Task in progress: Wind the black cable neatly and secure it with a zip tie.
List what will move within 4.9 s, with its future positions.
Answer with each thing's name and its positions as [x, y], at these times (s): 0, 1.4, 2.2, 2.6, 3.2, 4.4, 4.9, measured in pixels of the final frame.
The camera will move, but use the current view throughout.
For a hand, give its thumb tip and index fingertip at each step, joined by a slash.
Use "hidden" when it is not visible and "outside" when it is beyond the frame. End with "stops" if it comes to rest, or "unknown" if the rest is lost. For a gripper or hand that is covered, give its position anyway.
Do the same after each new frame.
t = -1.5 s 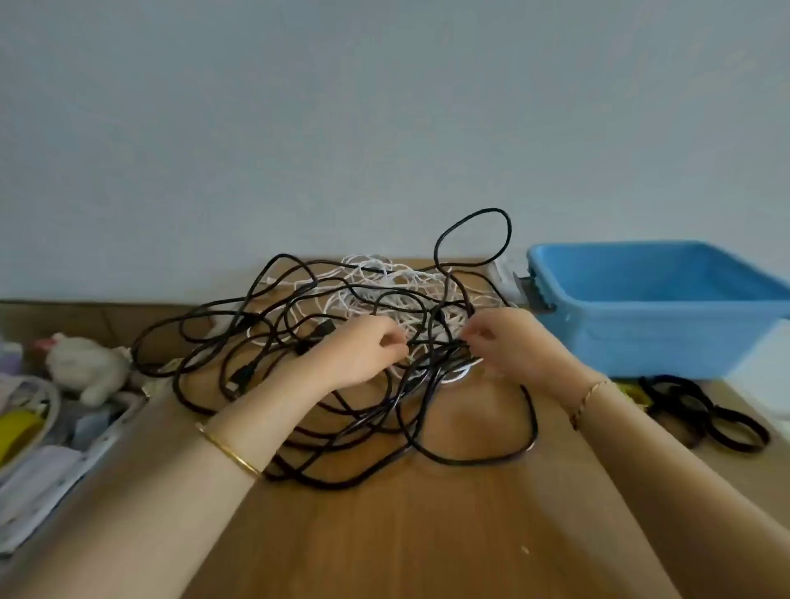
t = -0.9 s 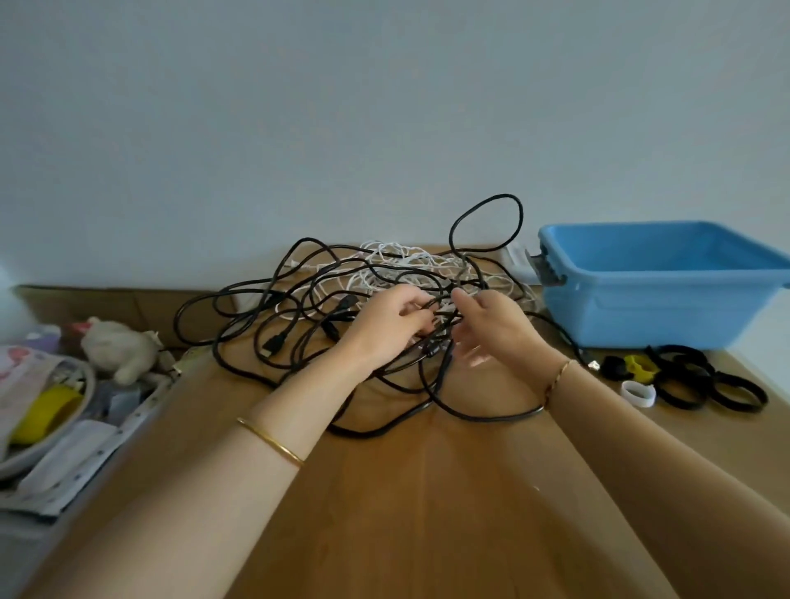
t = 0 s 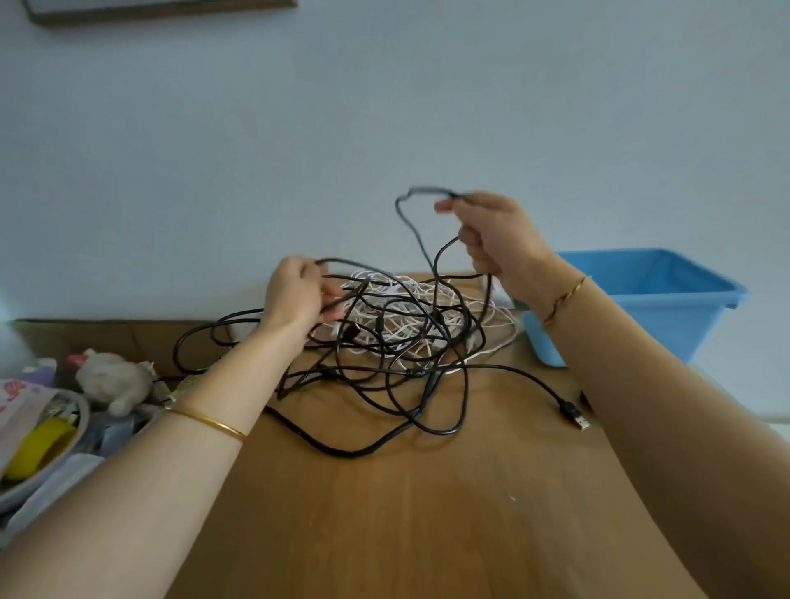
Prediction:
black USB cable: [413, 315] [396, 311] [366, 316] [373, 282] [379, 332] [410, 315] [393, 294]
left hand: [311, 265]/[324, 267] [291, 219]/[295, 205] [341, 259]/[354, 283] [336, 305]/[359, 317] [359, 263]/[367, 236] [415, 293]/[448, 299] [395, 262]/[439, 257]
right hand: [453, 206]/[437, 210] [465, 287]/[453, 272] [402, 236]/[386, 171] [423, 218]/[422, 229] [392, 366]/[400, 379] [444, 275]/[435, 271] [434, 290]/[415, 284]

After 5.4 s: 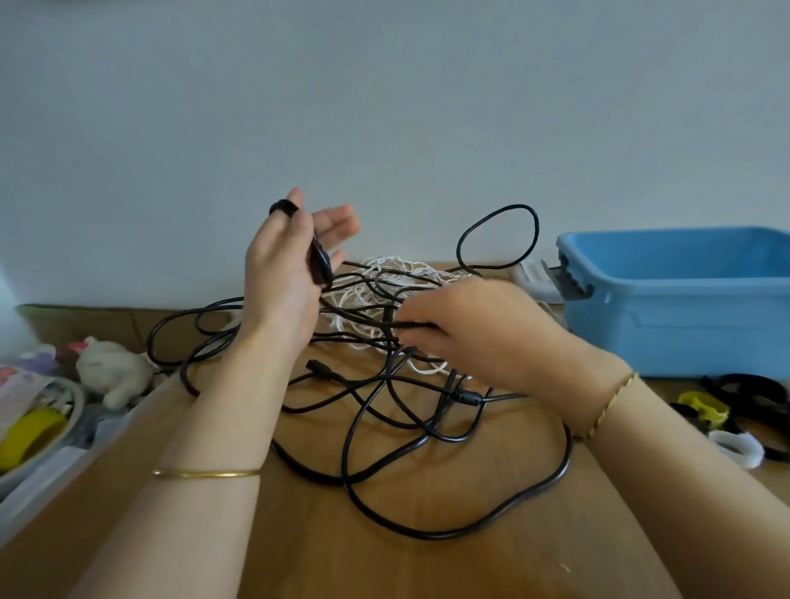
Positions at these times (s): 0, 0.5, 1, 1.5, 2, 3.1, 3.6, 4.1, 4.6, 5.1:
black USB cable: [315, 253] [408, 290] [370, 248] [320, 252] [384, 301] [329, 231] [348, 266] [377, 295] [361, 258] [353, 251]
left hand: [304, 213]/[305, 191] [418, 267]/[459, 274] [361, 200]/[413, 193] [308, 210]/[328, 206] [401, 259]/[430, 283] [352, 219]/[349, 229] [374, 290]/[356, 294] [413, 270]/[443, 307] [352, 213]/[412, 239] [340, 203]/[403, 220]
right hand: [396, 319]/[395, 324] [484, 217]/[470, 207] [438, 297]/[420, 299] [379, 334]/[356, 322] [435, 250]/[432, 242] [377, 346]/[359, 335] [411, 302]/[396, 285] [453, 258]/[444, 260] [445, 272]/[441, 272] [428, 288]/[421, 297]

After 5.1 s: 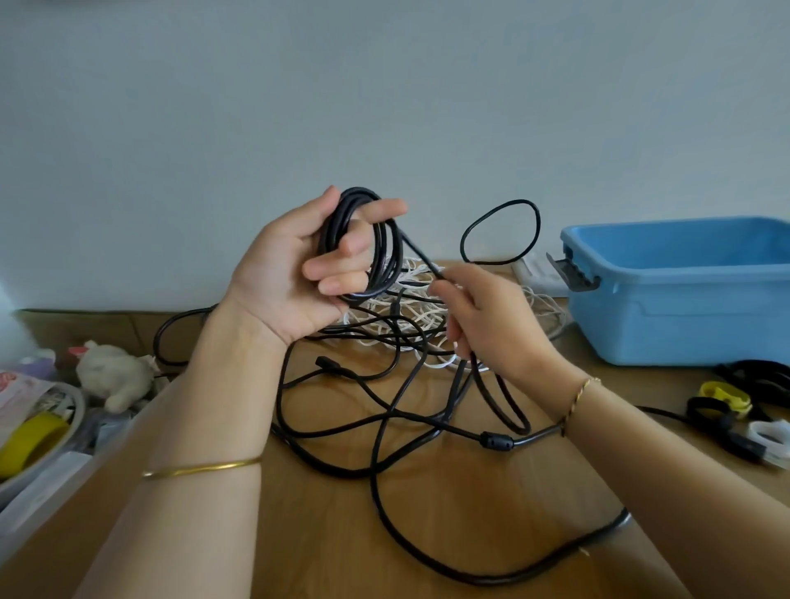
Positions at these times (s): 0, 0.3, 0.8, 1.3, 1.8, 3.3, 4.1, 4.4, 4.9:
black USB cable: [364, 245] [301, 247] [362, 262] [385, 305] [345, 243] [363, 252] [310, 248] [365, 329] [389, 285]
left hand: [353, 195]/[415, 212] [267, 196]/[306, 201] [391, 271]/[384, 295] [417, 287]/[435, 313] [330, 192]/[390, 203] [349, 187]/[412, 213] [364, 256]/[334, 249] [417, 280]/[391, 332] [377, 216]/[408, 250]
right hand: [438, 280]/[431, 289] [381, 326]/[383, 348] [479, 211]/[431, 251] [477, 261]/[469, 247] [413, 318]/[404, 336] [451, 291]/[447, 300] [408, 332]/[431, 340] [443, 282]/[448, 285] [422, 303]/[436, 319]

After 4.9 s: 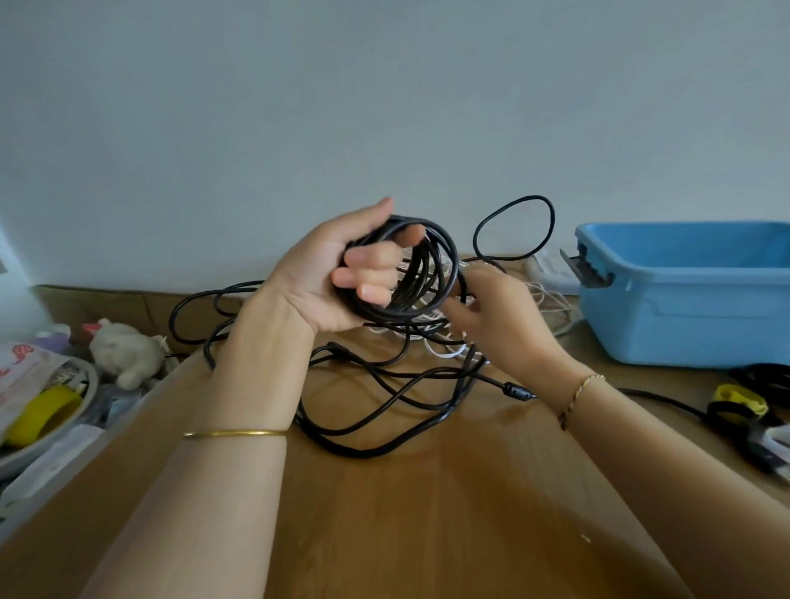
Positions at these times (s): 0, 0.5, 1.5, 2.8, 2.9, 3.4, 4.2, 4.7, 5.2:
black USB cable: [405, 272] [361, 237] [384, 294] [283, 248] [283, 250] [303, 251] [328, 240] [383, 281] [358, 261]
left hand: [397, 202]/[427, 237] [339, 185]/[349, 197] [430, 286]/[417, 313] [282, 203]/[285, 214] [280, 205]/[290, 218] [282, 204]/[295, 211] [377, 236]/[369, 254] [423, 285]/[413, 296] [349, 218]/[351, 225]
right hand: [436, 293]/[449, 309] [417, 326]/[393, 319] [438, 260]/[447, 286] [329, 347]/[344, 375] [330, 346]/[354, 375] [378, 347]/[388, 366] [383, 267]/[400, 313] [469, 197]/[400, 247] [475, 251]/[461, 274]

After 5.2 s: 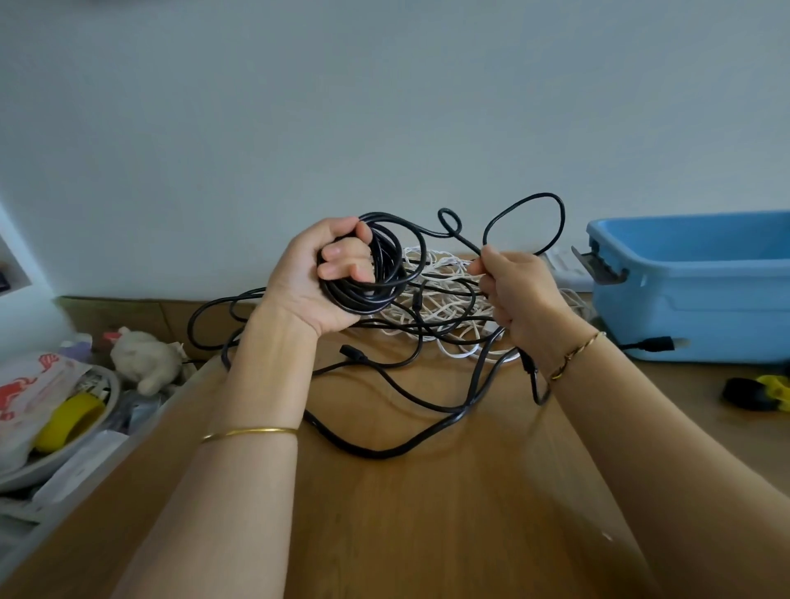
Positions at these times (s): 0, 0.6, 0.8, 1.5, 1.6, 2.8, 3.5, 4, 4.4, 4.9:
black USB cable: [370, 264] [399, 299] [406, 301] [412, 296] [416, 292] [393, 282] [327, 226] [325, 237] [338, 220] [405, 296]
left hand: [361, 222]/[363, 229] [425, 274]/[413, 283] [429, 283]/[426, 294] [445, 269]/[447, 283] [439, 237]/[445, 272] [398, 231]/[393, 249] [297, 184]/[278, 210] [299, 178]/[321, 209] [383, 208]/[375, 240] [462, 258]/[436, 289]
right hand: [486, 250]/[473, 274] [401, 290]/[404, 229] [412, 279]/[412, 278] [423, 258]/[439, 271] [426, 254]/[442, 268] [442, 260]/[442, 263] [419, 252]/[438, 291] [375, 300]/[383, 304] [421, 241]/[414, 240] [456, 228]/[421, 209]

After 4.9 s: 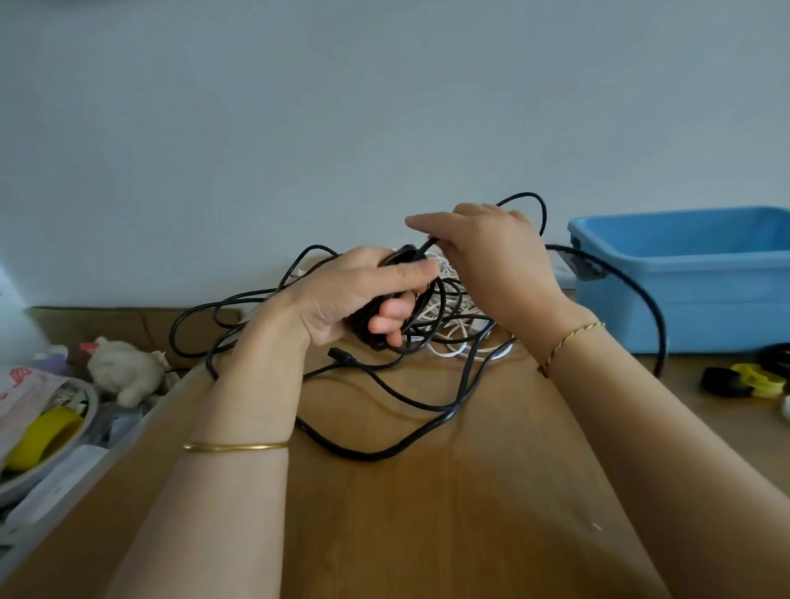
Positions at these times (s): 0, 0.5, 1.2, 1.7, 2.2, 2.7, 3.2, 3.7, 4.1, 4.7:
black USB cable: [393, 296] [403, 261] [345, 240] [420, 294] [494, 313] [676, 435] [713, 435] [706, 423] [644, 412] [552, 405]
bunch of black cable ties: [775, 361] [775, 361] [775, 361] [775, 361] [775, 361] [775, 361] [775, 361] outside outside [678, 397]
yellow cable tie: [758, 379] [758, 379] [758, 379] [758, 379] [758, 379] [758, 379] [758, 379] [743, 377] [688, 376] [625, 386]
white cable tie: hidden hidden hidden hidden outside outside outside [784, 416] [743, 430] [703, 446]
left hand: [449, 257]/[424, 289] [386, 206]/[396, 225] [346, 195]/[358, 237] [402, 204]/[432, 275] [517, 273]/[491, 281] [691, 401]/[708, 415] [721, 385]/[725, 397] [711, 375]/[712, 387] [649, 367]/[644, 376] [553, 362]/[556, 376]
right hand: [441, 228]/[406, 210] [439, 261]/[424, 222] [377, 314]/[404, 326] [411, 254]/[421, 250] [499, 245]/[488, 271] [676, 354]/[686, 394] outside outside outside/[748, 336] [690, 248]/[635, 282]

